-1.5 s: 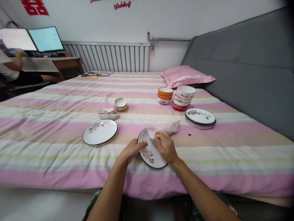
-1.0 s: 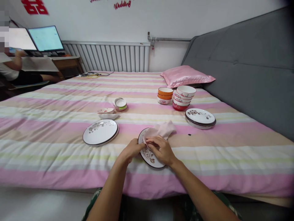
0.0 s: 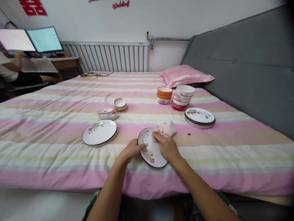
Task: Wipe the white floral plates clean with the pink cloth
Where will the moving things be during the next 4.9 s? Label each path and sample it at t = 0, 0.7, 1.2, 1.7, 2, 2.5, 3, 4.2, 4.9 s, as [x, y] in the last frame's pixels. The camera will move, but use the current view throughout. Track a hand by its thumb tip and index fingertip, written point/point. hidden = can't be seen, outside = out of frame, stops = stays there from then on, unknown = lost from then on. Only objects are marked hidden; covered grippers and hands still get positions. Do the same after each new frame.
pink cloth: [165, 130] [166, 132] [165, 136] [168, 137] [171, 138] [175, 138] [177, 142] [171, 139] [179, 140]
left hand: [148, 146]/[148, 143] [147, 136]/[149, 143] [141, 130]/[151, 140] [145, 131]/[153, 139] [147, 133]/[153, 135] [150, 135]/[153, 129] [148, 134]/[153, 135] stops
right hand: [160, 140]/[153, 134] [162, 153]/[160, 152] [154, 161]/[151, 159] [147, 147]/[146, 146] [147, 138]/[147, 138] [154, 131]/[153, 130] [156, 139]/[157, 139] [147, 139]/[146, 140] [157, 134]/[155, 134]

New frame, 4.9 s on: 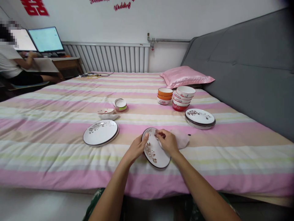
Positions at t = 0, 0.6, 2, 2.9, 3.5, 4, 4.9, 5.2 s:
white floral plate: [156, 148] [156, 148] [159, 140] [152, 140] [144, 139] [139, 138] [152, 137] [150, 136]
pink cloth: [180, 140] hidden [174, 128] [166, 132] [175, 139] [171, 139] [174, 136] [174, 135]
left hand: [149, 133]/[153, 134] [152, 144]/[152, 136] [151, 141]/[153, 128] [143, 133]/[146, 130] [133, 135]/[134, 136] [129, 139]/[127, 138] [145, 134]/[146, 125] [140, 131]/[145, 127]

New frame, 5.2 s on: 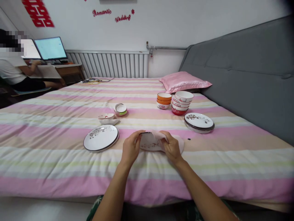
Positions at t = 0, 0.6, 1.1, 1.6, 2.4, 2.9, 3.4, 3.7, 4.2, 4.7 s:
white floral plate: [151, 141] [142, 138] [154, 141] [151, 142] [146, 137] [149, 147] stops
pink cloth: [174, 140] [172, 143] [165, 135] [163, 135] [173, 143] [175, 144] [188, 140] [182, 148] [182, 154] [181, 152]
left hand: [141, 136]/[145, 132] [130, 134]/[132, 132] [147, 142]/[147, 137] [143, 136]/[146, 132] [133, 135]/[133, 135] [135, 142]/[136, 145] [133, 147]/[131, 143] [128, 160]/[125, 147] [126, 165]/[123, 153] [126, 165]/[122, 154]
right hand: [162, 137]/[158, 133] [156, 139]/[154, 134] [170, 135]/[167, 129] [165, 136]/[162, 132] [159, 137]/[158, 135] [166, 136]/[167, 143] [201, 130]/[192, 132] [193, 140]/[189, 143] [191, 151]/[187, 152] [187, 150]/[182, 152]

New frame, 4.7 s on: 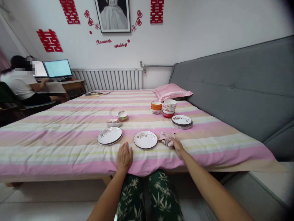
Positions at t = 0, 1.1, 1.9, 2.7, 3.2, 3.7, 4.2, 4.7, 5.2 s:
white floral plate: [146, 139] [146, 139] [146, 139] [146, 139] [147, 140] [147, 130] [145, 119] [147, 120] [150, 120]
pink cloth: [167, 139] [167, 139] [169, 138] [167, 104] [158, 118] [160, 117] [160, 117] [167, 110] [160, 118]
left hand: [131, 149]/[128, 142] [132, 148]/[130, 142] [132, 147]/[130, 142] [133, 146]/[131, 142] [142, 133]/[139, 137] [142, 121]/[141, 122] [141, 118]/[142, 118] [142, 117]/[144, 117] [146, 116]/[149, 116]
right hand: [170, 137]/[168, 140] [171, 137]/[168, 138] [174, 136]/[171, 137] [176, 92]/[171, 91] [165, 112]/[161, 110] [166, 111]/[162, 109] [166, 110]/[162, 110] [167, 108]/[166, 108] [152, 116]/[154, 113]

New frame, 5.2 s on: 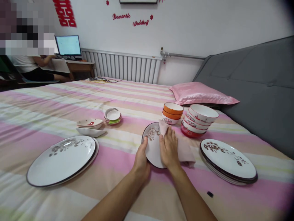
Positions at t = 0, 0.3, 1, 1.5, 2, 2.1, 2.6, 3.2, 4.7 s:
white floral plate: [156, 145] [153, 147] [151, 143] [153, 144] [154, 145] [155, 146] [158, 156] [148, 141] [141, 136]
pink cloth: [178, 146] [175, 145] [154, 138] [164, 142] [168, 144] [169, 143] [172, 143] [162, 131] [164, 141]
left hand: [148, 136]/[155, 135] [148, 136]/[154, 133] [139, 133]/[147, 131] [141, 134]/[150, 132] [144, 135]/[151, 131] [146, 136]/[151, 130] [151, 140]/[158, 136] [134, 133]/[142, 128] [126, 131]/[132, 126]
right hand: [161, 135]/[166, 127] [154, 139]/[157, 126] [158, 137]/[153, 133] [148, 144]/[152, 133] [142, 150]/[145, 131] [143, 149]/[148, 130] [155, 140]/[160, 123] [160, 135]/[168, 123] [160, 135]/[158, 135]

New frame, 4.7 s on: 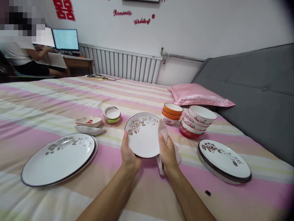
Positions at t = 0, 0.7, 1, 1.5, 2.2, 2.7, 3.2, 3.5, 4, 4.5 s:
white floral plate: [143, 135] [157, 144] [160, 152] [159, 147] [157, 153] stops
pink cloth: [164, 141] [175, 141] [175, 134] [176, 148] [171, 161] [174, 158] [174, 158] [174, 158] [174, 158] [171, 157]
left hand: [128, 130]/[134, 125] [141, 131]/[148, 128] [145, 133]/[152, 133] [140, 129]/[154, 135] [152, 147]/[145, 139] [152, 150]/[145, 140] [151, 149]/[145, 139] [149, 146]/[146, 140] [149, 146]/[146, 140] [144, 148]/[137, 147]
right hand: [161, 135]/[158, 134] [173, 131]/[170, 128] [172, 132]/[171, 136] [172, 132]/[169, 135] [165, 143]/[168, 143] [174, 159]/[174, 158] [219, 200]/[207, 203] [217, 193]/[217, 187] unknown

